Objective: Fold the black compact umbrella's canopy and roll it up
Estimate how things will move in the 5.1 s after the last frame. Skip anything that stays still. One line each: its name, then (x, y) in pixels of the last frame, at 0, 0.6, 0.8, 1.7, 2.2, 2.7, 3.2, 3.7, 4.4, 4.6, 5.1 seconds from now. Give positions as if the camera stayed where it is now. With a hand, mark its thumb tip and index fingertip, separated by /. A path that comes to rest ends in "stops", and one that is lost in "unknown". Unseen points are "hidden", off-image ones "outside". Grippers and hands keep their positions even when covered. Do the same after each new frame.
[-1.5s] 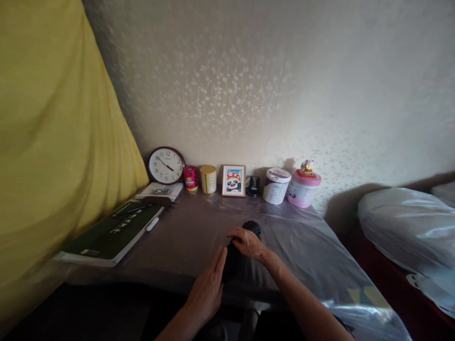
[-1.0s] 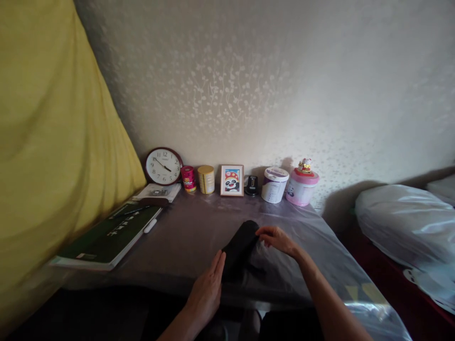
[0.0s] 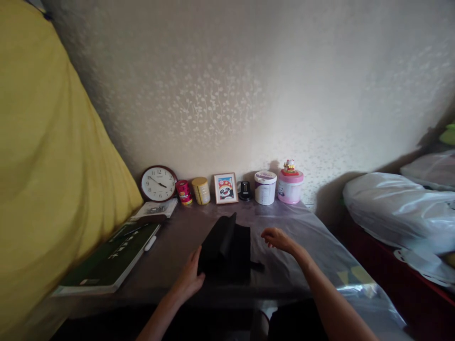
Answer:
black compact umbrella: (223, 248) (222, 240) (235, 248) (239, 243) (228, 239) (242, 247) (248, 254) (248, 257) stops
left hand: (200, 274)/(203, 245) (210, 268)/(209, 259) (211, 270)/(212, 253) (217, 266)/(209, 272) (225, 267)/(224, 265) (227, 278)/(229, 258) (223, 281)/(224, 253) (225, 286)/(224, 255) (222, 298)/(231, 264) (221, 298)/(231, 266) (224, 290)/(240, 260)

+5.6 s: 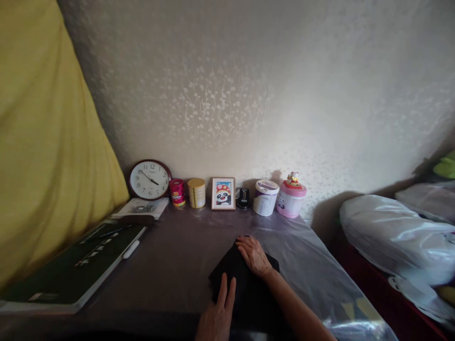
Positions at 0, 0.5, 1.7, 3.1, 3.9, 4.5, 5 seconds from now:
black compact umbrella: (243, 279) (243, 281) (238, 270) (235, 272) (238, 272) (241, 269) (240, 273)
left hand: (214, 316)/(234, 280) (211, 327)/(231, 280) (214, 324)/(224, 277) (225, 297)/(227, 300) (225, 296)/(229, 271) (228, 297)/(229, 270) (232, 312)/(226, 271)
right hand: (242, 247)/(236, 243) (239, 248)/(235, 246) (245, 243)/(245, 245) (229, 251)/(227, 246) (227, 251)/(222, 253) (250, 234)/(247, 236) (262, 249)/(263, 258)

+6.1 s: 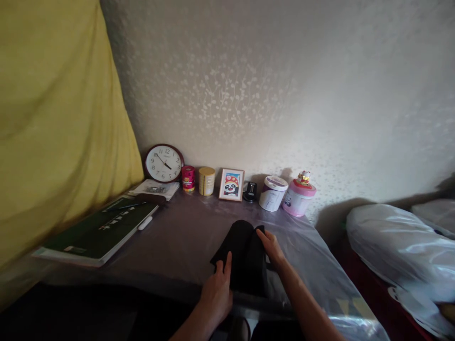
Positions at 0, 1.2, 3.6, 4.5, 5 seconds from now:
left hand: (222, 291)/(229, 253) (228, 280)/(236, 256) (226, 281)/(226, 253) (224, 284)/(227, 256) (223, 283)/(219, 263)
right hand: (257, 230)/(259, 239) (231, 240)/(225, 241) (266, 237)/(263, 246) (245, 226)/(244, 225) (230, 242)/(225, 237)

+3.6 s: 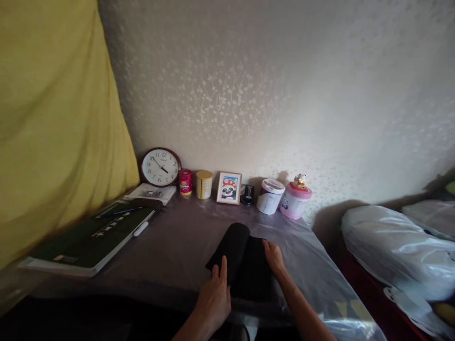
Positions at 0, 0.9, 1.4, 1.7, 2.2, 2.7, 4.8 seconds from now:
left hand: (224, 287)/(224, 258) (223, 291)/(226, 261) (221, 289)/(218, 268) (229, 290)/(232, 261) (221, 300)/(229, 262) (214, 291)/(227, 257) (218, 289)/(214, 258)
right hand: (264, 240)/(261, 250) (243, 229)/(242, 229) (228, 246)/(223, 241) (225, 246)/(219, 248) (232, 237)/(226, 237) (250, 245)/(240, 235) (261, 242)/(254, 245)

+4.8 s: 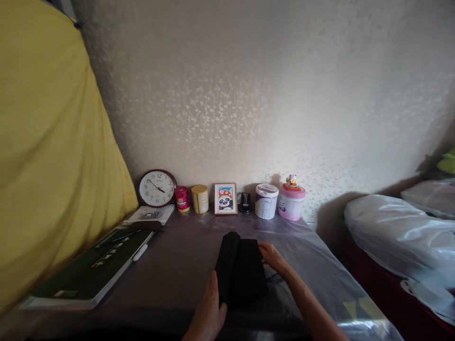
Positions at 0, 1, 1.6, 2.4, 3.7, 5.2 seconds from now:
black compact umbrella: (237, 269) (233, 271) (232, 270) (233, 271) (233, 272) (227, 266)
left hand: (219, 305)/(213, 272) (218, 310)/(217, 270) (220, 305)/(227, 277) (210, 306)/(228, 274) (209, 309)/(218, 272) (220, 295)/(224, 279)
right hand: (259, 248)/(253, 253) (225, 239)/(226, 243) (221, 248)/(217, 244) (232, 232)/(229, 230) (243, 249)/(243, 253) (211, 260)/(206, 264)

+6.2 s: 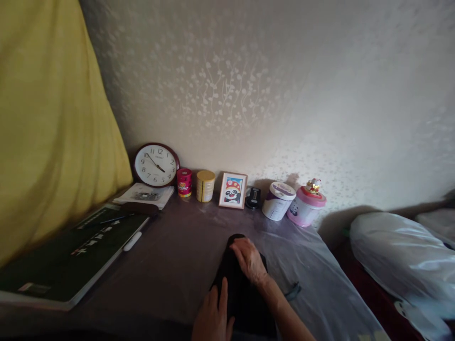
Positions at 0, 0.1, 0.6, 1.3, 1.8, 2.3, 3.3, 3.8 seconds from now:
left hand: (221, 314)/(225, 280) (220, 314)/(225, 280) (217, 327)/(227, 279) (215, 327)/(224, 278) (211, 331)/(223, 282) (212, 326)/(216, 293) (221, 323)/(225, 295) (222, 317)/(230, 286)
right hand: (234, 248)/(228, 248) (232, 254)/(225, 252) (272, 265)/(267, 264) (260, 262)/(257, 260) (240, 248)/(240, 244) (227, 262)/(224, 253) (229, 290)/(217, 274) (227, 278)/(217, 275)

